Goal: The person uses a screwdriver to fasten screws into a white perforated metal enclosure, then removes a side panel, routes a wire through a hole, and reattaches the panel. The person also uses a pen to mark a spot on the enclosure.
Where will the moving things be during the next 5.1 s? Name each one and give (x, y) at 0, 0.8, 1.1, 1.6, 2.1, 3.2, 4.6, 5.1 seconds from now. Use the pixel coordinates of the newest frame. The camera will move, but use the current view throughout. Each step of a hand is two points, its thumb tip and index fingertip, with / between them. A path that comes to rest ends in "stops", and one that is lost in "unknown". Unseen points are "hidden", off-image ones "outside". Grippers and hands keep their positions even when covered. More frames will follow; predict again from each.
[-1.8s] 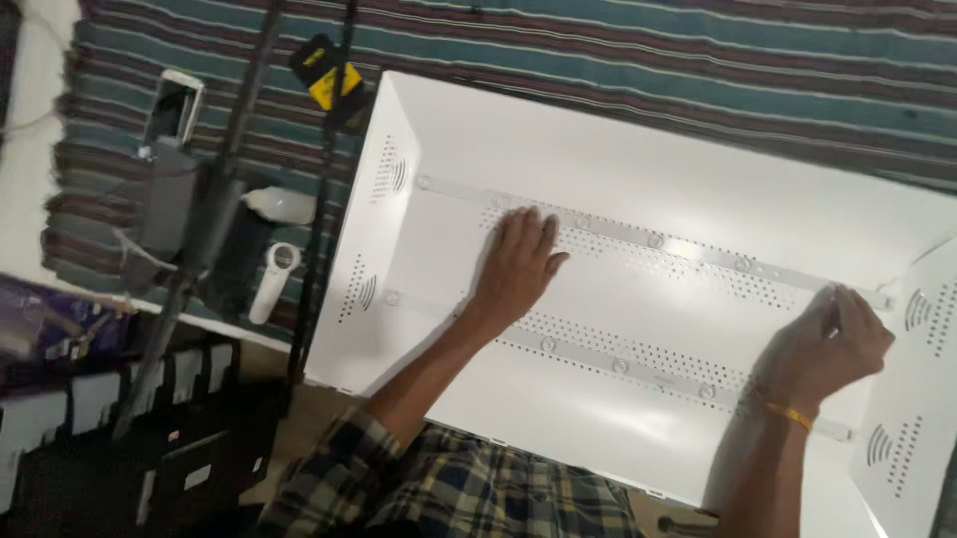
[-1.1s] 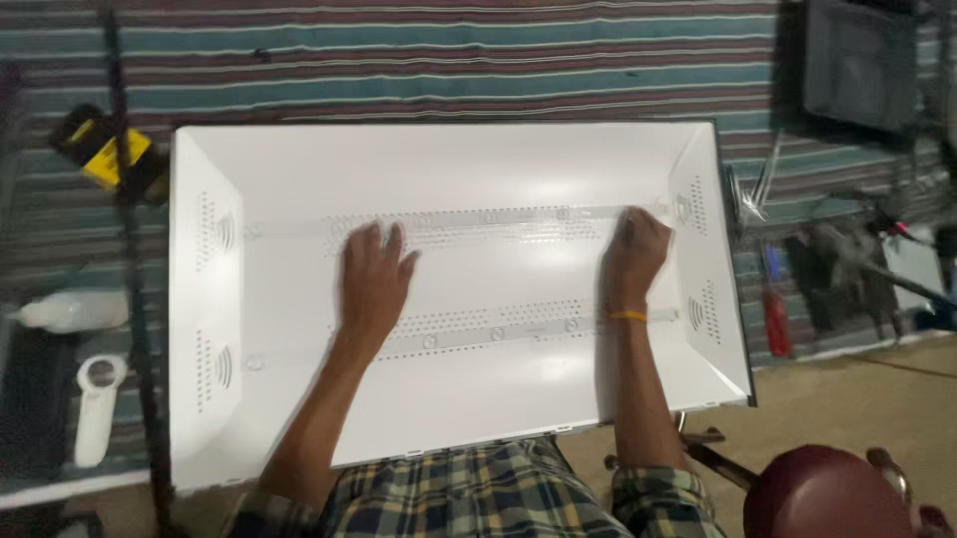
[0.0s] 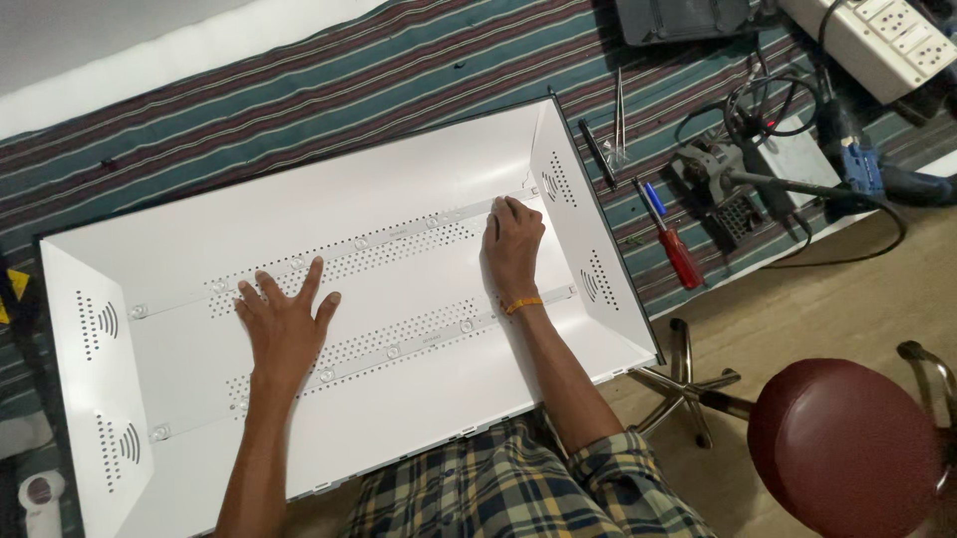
black pen with blue end: (598, 154) (598, 154) (598, 154) (598, 154) (598, 154) (594, 147) (550, 170) (493, 182)
bunch of short thin wires: (615, 152) (615, 152) (615, 152) (615, 152) (615, 152) (615, 150) (536, 163) (486, 178)
left hand: (338, 297)/(318, 262) (341, 298)/(319, 264) (341, 299)/(319, 264) (349, 294)/(321, 263) (366, 282)/(329, 254) (415, 280)/(374, 239) (421, 275)/(378, 235) (422, 275)/(379, 234)
right hand: (490, 219)/(496, 200) (493, 220)/(497, 199) (496, 220)/(499, 199) (501, 209)/(504, 191) (470, 226)/(464, 217) (600, 153)/(606, 143) (531, 180)/(541, 164) (475, 198)/(482, 186)

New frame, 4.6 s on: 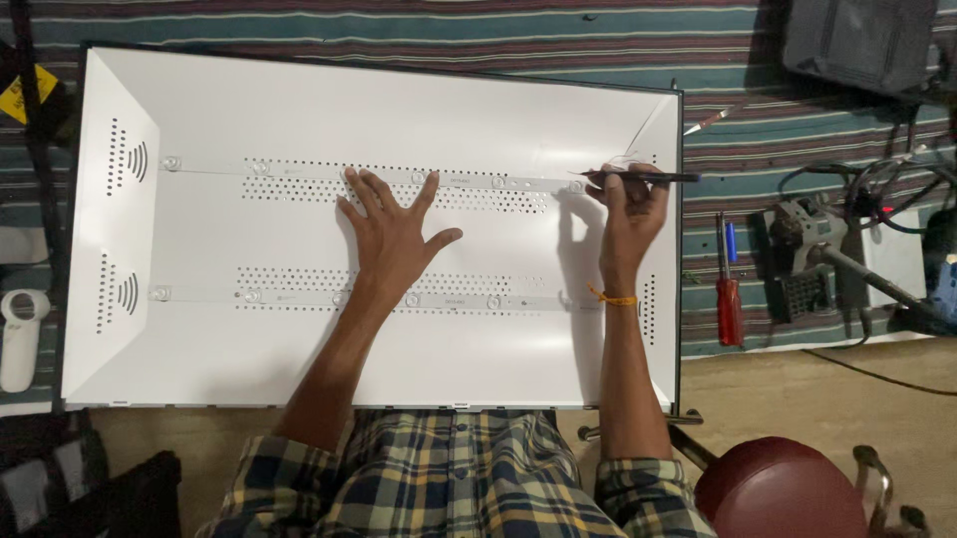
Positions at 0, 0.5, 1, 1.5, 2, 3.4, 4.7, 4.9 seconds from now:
black pen with blue end: (640, 176) (575, 167) (572, 170) (571, 170) (572, 169) (258, 92) (310, 99) (291, 119)
bunch of short thin wires: (628, 163) (569, 160) (566, 163) (565, 162) (566, 161) (242, 94) (275, 90) (258, 109)
left hand: (461, 234)/(432, 175) (462, 233)/(433, 175) (463, 233)/(434, 175) (464, 234)/(435, 176) (464, 234)/(435, 176) (468, 208)/(426, 162) (461, 209)/(438, 159) (455, 206)/(437, 159)
right hand: (614, 180)/(631, 166) (548, 175)/(561, 166) (548, 176)/(563, 168) (547, 176)/(561, 167) (546, 176)/(559, 167) (232, 109)/(243, 88) (272, 92)/(296, 84) (260, 118)/(281, 109)

